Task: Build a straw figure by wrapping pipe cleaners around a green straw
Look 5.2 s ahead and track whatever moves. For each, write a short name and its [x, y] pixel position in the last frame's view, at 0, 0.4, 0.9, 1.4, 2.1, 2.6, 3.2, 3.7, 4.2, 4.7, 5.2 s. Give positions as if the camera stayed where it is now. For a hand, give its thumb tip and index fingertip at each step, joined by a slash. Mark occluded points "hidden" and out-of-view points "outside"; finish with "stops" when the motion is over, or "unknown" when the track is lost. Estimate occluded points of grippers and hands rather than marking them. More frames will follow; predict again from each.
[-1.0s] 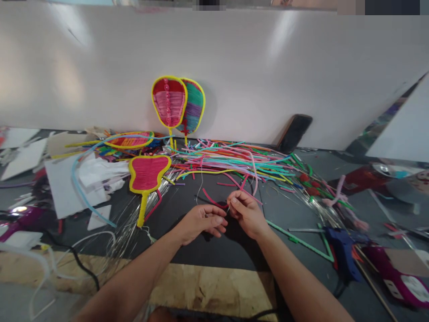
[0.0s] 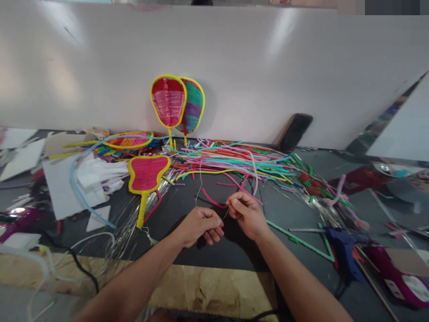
left hand: [225, 222]/[221, 227] [222, 216]/[220, 222] [223, 214]/[220, 220] [222, 212]/[220, 213] [222, 212]/[218, 214] [222, 211]/[218, 213] [225, 216]/[219, 218] [224, 215]/[220, 216] [218, 205]/[219, 208] [217, 204]/[215, 210] [219, 206]/[218, 213]
right hand: [232, 199]/[232, 201] [231, 199]/[229, 197] [220, 211]/[220, 212] [222, 208]/[222, 209] [220, 207]/[221, 212] [232, 197]/[231, 193] [233, 196]/[233, 198] [236, 193]/[235, 195] [228, 201]/[226, 204] [221, 206]/[220, 204] [222, 204]/[222, 208]

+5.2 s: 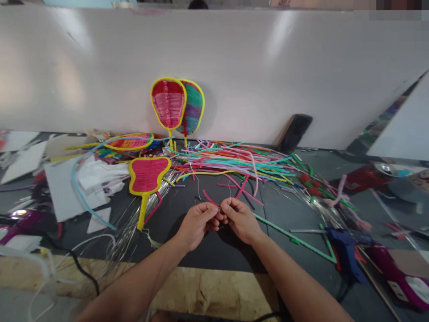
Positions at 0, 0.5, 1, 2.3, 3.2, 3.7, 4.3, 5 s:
left hand: [219, 207]/[218, 215] [217, 205]/[216, 211] [223, 212]/[219, 219] [217, 205]/[218, 208] [216, 205]/[215, 211] [217, 205]/[214, 212] [215, 205]/[215, 210] [215, 205]/[213, 208]

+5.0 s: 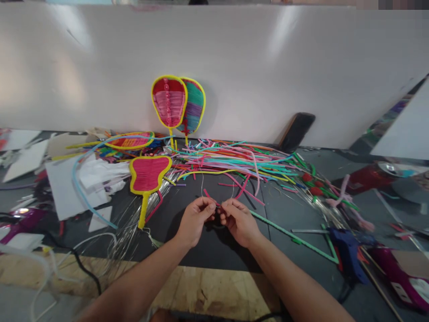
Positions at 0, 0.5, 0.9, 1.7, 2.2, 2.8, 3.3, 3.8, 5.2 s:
left hand: [216, 204]/[214, 207] [216, 202]/[213, 210] [217, 204]/[216, 210] [217, 204]/[215, 210] [216, 205]/[213, 211] [213, 201]/[212, 205] [216, 203]/[215, 207] [217, 204]/[215, 208] [199, 192]/[198, 193]
right hand: [223, 204]/[226, 211] [221, 205]/[223, 211] [222, 204]/[225, 210] [218, 209]/[221, 208] [220, 206]/[222, 207] [222, 203]/[219, 204] [223, 203]/[220, 202] [220, 204]/[220, 206] [233, 196]/[227, 194]

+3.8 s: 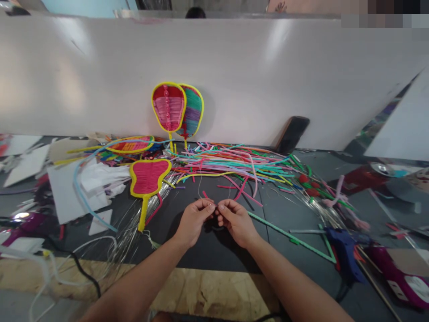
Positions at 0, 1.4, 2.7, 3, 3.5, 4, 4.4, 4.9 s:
left hand: [216, 205]/[214, 209] [198, 194]/[197, 195] [203, 197]/[202, 198] [203, 197]/[202, 199] [201, 196]/[201, 196] [209, 206]/[210, 189] [213, 210]/[211, 190] [216, 211]/[213, 193]
right hand: [219, 206]/[219, 207] [231, 197]/[225, 196] [227, 201]/[224, 202] [226, 202]/[224, 204] [226, 200]/[224, 202] [231, 197]/[229, 196] [234, 195]/[230, 195] [249, 186]/[245, 183]

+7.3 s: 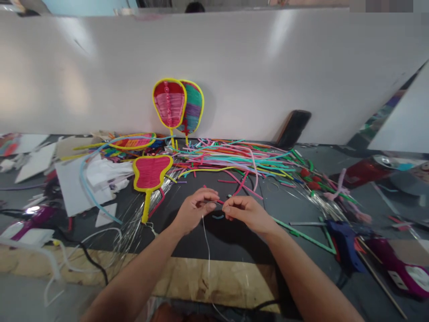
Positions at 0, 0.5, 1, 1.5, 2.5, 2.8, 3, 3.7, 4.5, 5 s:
thin silver wire: [208, 250] [225, 247] [252, 243] [252, 229] [248, 226] [241, 210] [226, 202] [191, 201] [200, 212] [203, 203]
left hand: [216, 204]/[217, 200] [219, 213]/[219, 213] [218, 209]/[219, 209] [219, 210]/[220, 209] [215, 203]/[216, 207] [215, 203]/[215, 206] [215, 203]/[215, 205] [221, 209]/[217, 200] [221, 215]/[222, 197] [223, 210]/[221, 210]
right hand: [224, 209]/[223, 214] [221, 213]/[223, 221] [221, 211]/[223, 218] [222, 211]/[224, 218] [220, 204]/[222, 212] [220, 202]/[221, 211] [218, 202]/[220, 210] [218, 206]/[216, 206] [218, 206]/[219, 212] [220, 202]/[220, 206]

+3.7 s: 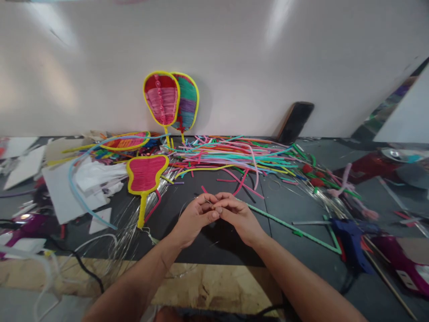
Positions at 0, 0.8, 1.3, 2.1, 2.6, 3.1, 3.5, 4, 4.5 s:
thin silver wire: [188, 206] [198, 216] [201, 206] [191, 216] [208, 234] [217, 215] [225, 206] stops
left hand: [220, 213]/[215, 203] [221, 219]/[221, 198] [222, 213]/[221, 213] [221, 214]/[220, 219] [217, 206]/[220, 206] [215, 213]/[214, 202] [210, 206]/[214, 206] [211, 206]/[213, 210] [211, 206]/[214, 210]
right hand: [216, 210]/[214, 209] [217, 209]/[218, 215] [219, 206]/[219, 209] [221, 210]/[222, 214] [228, 196]/[229, 203] [232, 194]/[232, 201] [219, 205]/[217, 208] stops

